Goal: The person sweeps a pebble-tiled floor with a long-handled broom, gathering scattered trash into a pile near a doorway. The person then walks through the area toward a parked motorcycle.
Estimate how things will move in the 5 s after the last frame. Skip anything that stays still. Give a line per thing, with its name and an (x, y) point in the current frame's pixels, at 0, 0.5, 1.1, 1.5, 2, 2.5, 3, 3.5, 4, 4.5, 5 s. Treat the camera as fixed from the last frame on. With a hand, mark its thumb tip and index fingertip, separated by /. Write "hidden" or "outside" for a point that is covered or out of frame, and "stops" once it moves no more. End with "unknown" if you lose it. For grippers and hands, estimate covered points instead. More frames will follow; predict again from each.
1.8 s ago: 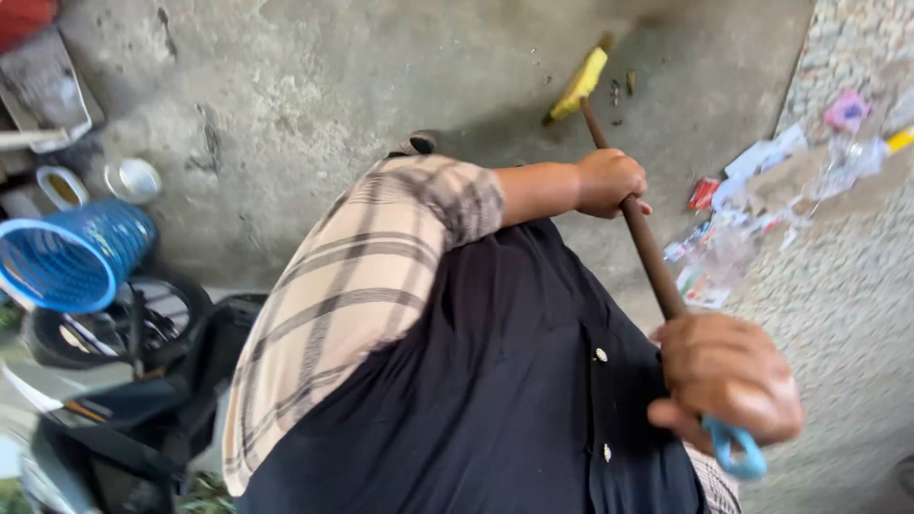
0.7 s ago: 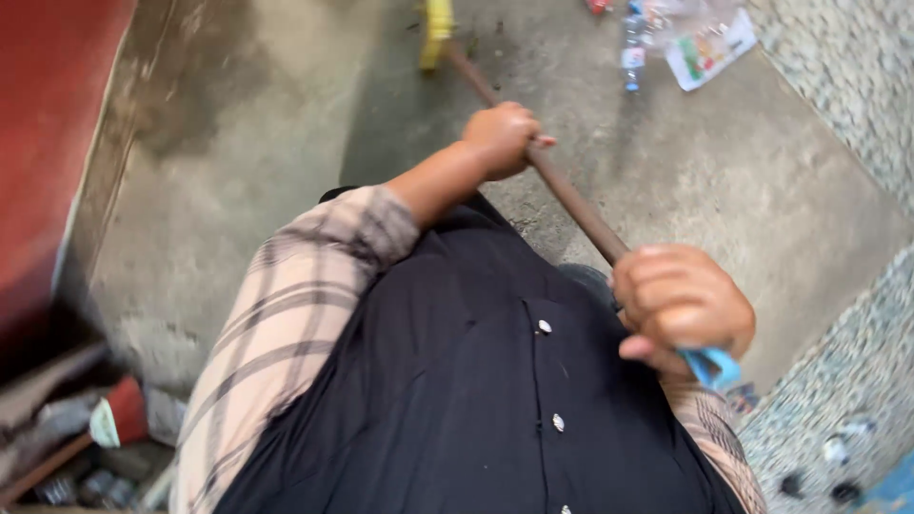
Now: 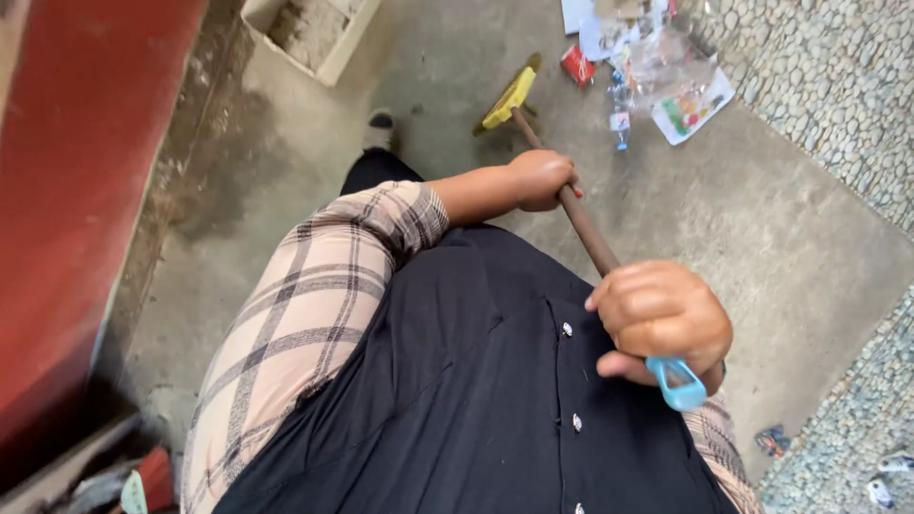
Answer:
long-handled yellow broom: (557, 183) outside outside outside outside outside outside outside outside outside outside
white paper sheets: (588, 23) (588, 23) (588, 23) (588, 23) (588, 23) (588, 23) (588, 23) outside outside outside outside
left hand: (563, 192)/(566, 187) outside outside outside outside outside outside outside outside outside outside
right hand: (591, 360)/(623, 353) outside outside outside outside outside outside outside outside outside outside

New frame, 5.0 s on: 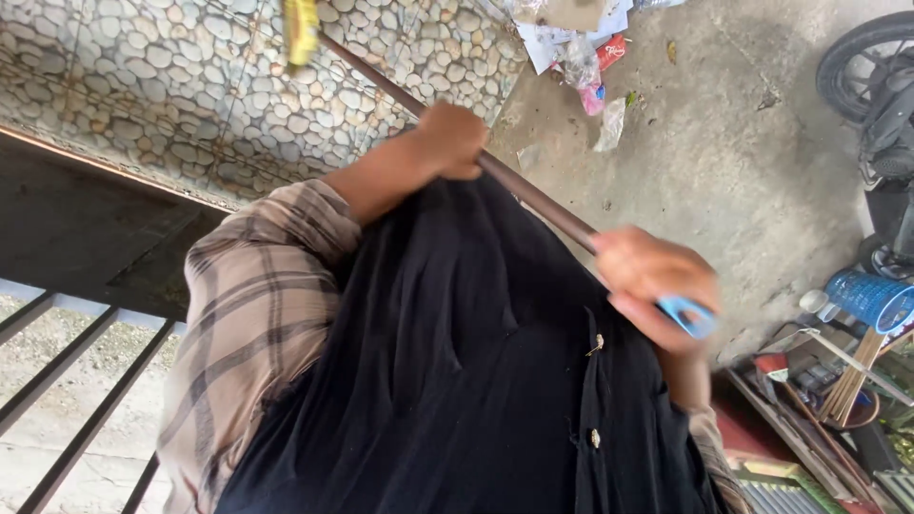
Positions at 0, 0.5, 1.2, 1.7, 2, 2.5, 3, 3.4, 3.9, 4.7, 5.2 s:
long-handled yellow broom: (466, 148) (546, 137) (376, 30) outside outside outside (657, 51) (596, 3) (667, 109) (633, 76) outside
bottle with yellow label and green cap: outside outside outside outside outside outside outside outside outside outside (592, 63)
brown cardboard piece: (568, 11) (492, 15) outside outside outside hidden hidden hidden hidden hidden hidden
white paper sheets: (560, 40) (560, 40) (560, 40) (560, 40) (560, 40) (551, 20) hidden hidden hidden (656, 28) (612, 30)
crumpled clear plastic wrap: outside outside outside outside outside outside outside (609, 94) stops
small whitish crumpled wrapper: (611, 124) (629, 140) stops
purple and white packet: outside outside outside outside outside hidden hidden hidden hidden (607, 1) (586, 29)
left hand: (477, 163)/(463, 158) (559, 139)/(578, 141) (411, 50)/(399, 47) (601, 44)/(596, 37) outside (550, 14)/(552, 18) (606, 130)/(591, 124) (541, 70)/(540, 69) (621, 167)/(604, 161) (618, 122)/(606, 120) outside
right hand: (611, 295)/(631, 313) (560, 289)/(594, 306) (475, 116)/(492, 133) (911, 123)/outside outside outside (774, 113)/(797, 168) (738, 90)/(732, 122) (809, 265)/(813, 291) (660, 243)/(709, 264) outside

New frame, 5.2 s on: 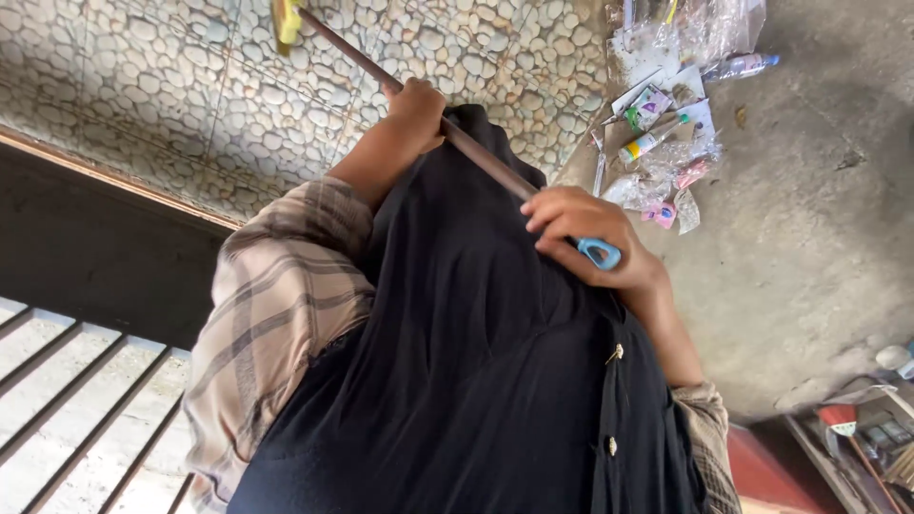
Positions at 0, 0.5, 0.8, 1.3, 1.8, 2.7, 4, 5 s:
long-handled yellow broom: (431, 117) (570, 107) (509, 82) (488, 23) outside outside outside (748, 25)
left hand: (449, 147)/(439, 118) (589, 126)/(585, 118) (537, 112)/(531, 106) (536, 49)/(521, 40) outside (748, 59)/(688, 82) (687, 91)/(650, 94) (815, 155)/(772, 151)
right hand: (544, 251)/(547, 250) (512, 199)/(562, 225) (572, 302)/(605, 311) (512, 78)/(529, 95) (606, 26)/outside outside outside (648, 9)/(641, 30)

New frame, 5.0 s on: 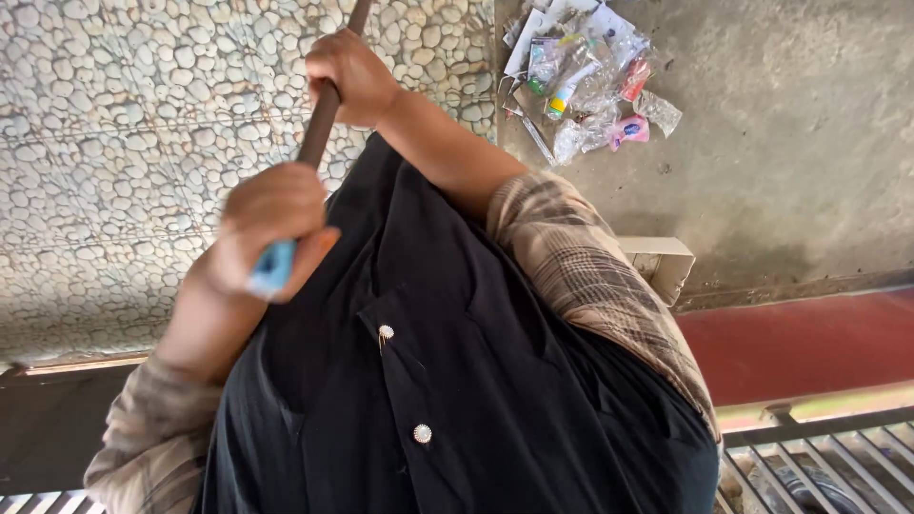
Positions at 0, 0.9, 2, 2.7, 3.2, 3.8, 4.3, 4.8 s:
long-handled yellow broom: (331, 89) (274, 230) (302, 337) (340, 424) (159, 299) (308, 171) (336, 139) (488, 74)
left hand: (334, 239)/(309, 251) (268, 402)/(240, 413) (327, 471)/(302, 468) outside (273, 318)/(192, 268) (403, 165)/(393, 155) (413, 155)/(397, 148) (517, 96)/(508, 97)
right hand: (320, 82)/(324, 103) (269, 192)/(284, 206) (304, 289)/(314, 297) (333, 341)/(361, 338) (206, 317)/(213, 311) (209, 332)/(246, 340) (328, 357)/(386, 347) (543, 170)/(561, 163)

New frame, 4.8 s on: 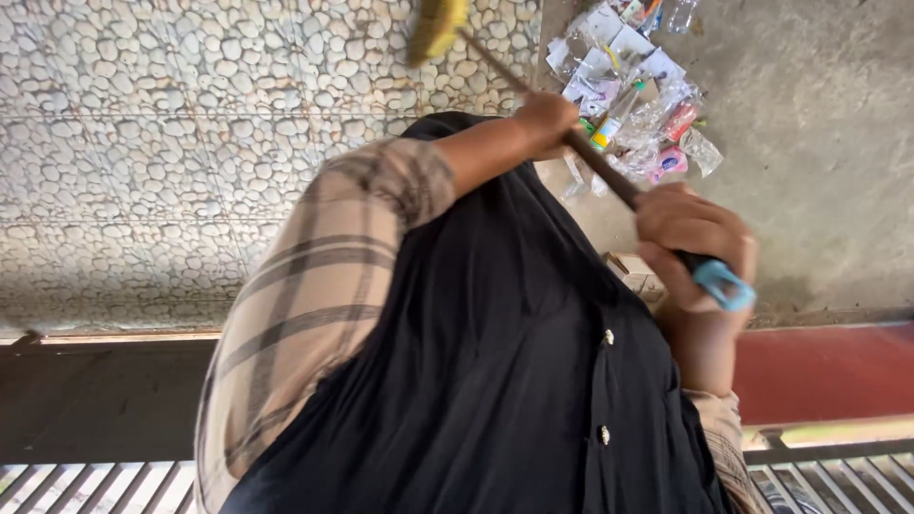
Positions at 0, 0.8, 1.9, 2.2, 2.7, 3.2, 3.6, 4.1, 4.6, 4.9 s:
long-handled yellow broom: (560, 128) outside (656, 89) (677, 126) (639, 115) (552, 107) (616, 156) (411, 229) (383, 303) (425, 342)
clear bottle with blue cap: (681, 14) (681, 14) hidden hidden (735, 122) (725, 132) stops
white paper sheets: (620, 60) (620, 60) outside (597, 90) stops
left hand: (569, 135)/(560, 136) (564, 14)/(571, 16) (602, 133)/(605, 137) (636, 167)/(618, 162) (603, 148)/(602, 145) (537, 127)/(534, 114) (609, 163)/(609, 166) (454, 209)/(442, 198) (444, 260)/(436, 262) (498, 294)/(478, 295)
right hand: (633, 253)/(650, 248) (642, 55)/(631, 69) (747, 125)/(745, 172) (798, 327)/(801, 346) (726, 222)/(743, 246) (681, 263)/(691, 267) (667, 295)/(696, 317) (524, 375)/(528, 370) (365, 453)/(392, 455) outside

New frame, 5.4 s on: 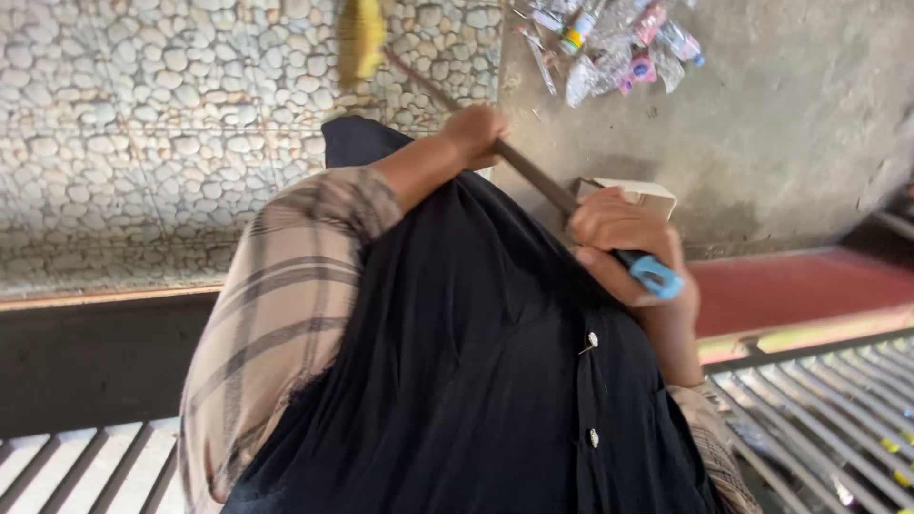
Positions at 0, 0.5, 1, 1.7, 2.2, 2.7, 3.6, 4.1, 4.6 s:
long-handled yellow broom: (488, 137) (588, 214) (580, 210) (263, 284) (406, 226) (319, 285) (399, 198) (335, 90) (562, 4)
left hand: (493, 154)/(485, 145) (585, 207)/(564, 204) (576, 202)/(573, 198) (304, 247)/(297, 251) (472, 181)/(479, 175) (396, 233)/(389, 212) (456, 150)/(457, 152) (360, 113)/(350, 100) (544, 45)/(543, 51)
right hand: (570, 249)/(593, 262) (746, 421)/(771, 420) (641, 353)/(680, 366) (345, 339)/(353, 338) (378, 395)/(398, 392) outside/(379, 501) (331, 348)/(349, 339) (476, 177)/(487, 171) (592, 77)/(607, 100)

